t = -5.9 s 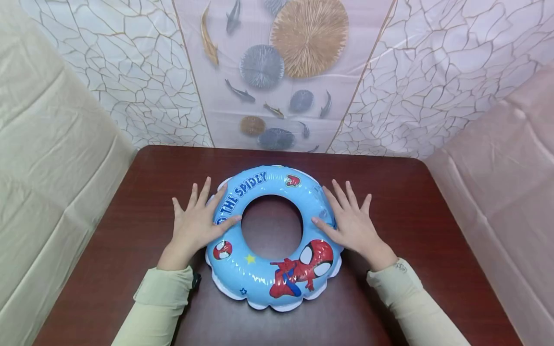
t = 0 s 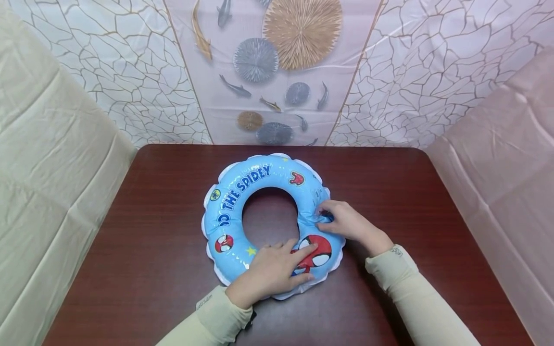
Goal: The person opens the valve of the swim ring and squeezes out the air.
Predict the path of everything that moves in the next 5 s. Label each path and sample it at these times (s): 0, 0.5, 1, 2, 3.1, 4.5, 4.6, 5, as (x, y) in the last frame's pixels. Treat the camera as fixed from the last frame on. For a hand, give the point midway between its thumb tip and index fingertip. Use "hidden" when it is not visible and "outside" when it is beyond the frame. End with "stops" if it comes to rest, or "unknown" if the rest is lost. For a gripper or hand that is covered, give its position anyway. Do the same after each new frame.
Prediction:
left hand: (321, 260) (320, 260) (319, 259) (317, 259) (313, 254) (310, 256) stops

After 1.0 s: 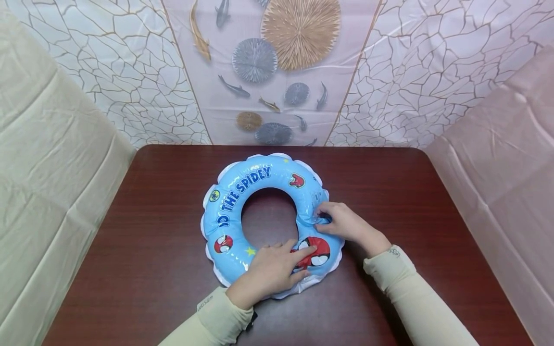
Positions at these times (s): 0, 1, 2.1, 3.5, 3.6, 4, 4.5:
left hand: (319, 260) (316, 259) (313, 254) (309, 257) (309, 257) (308, 258) (307, 253)

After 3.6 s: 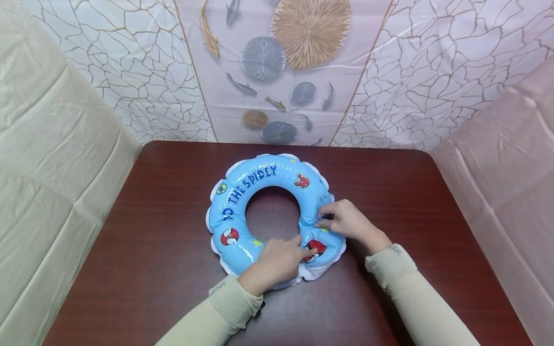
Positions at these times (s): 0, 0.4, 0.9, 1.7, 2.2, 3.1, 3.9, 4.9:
left hand: (313, 257) (311, 257) (310, 253) (310, 263) (309, 257) (306, 254) (306, 254) (261, 224)

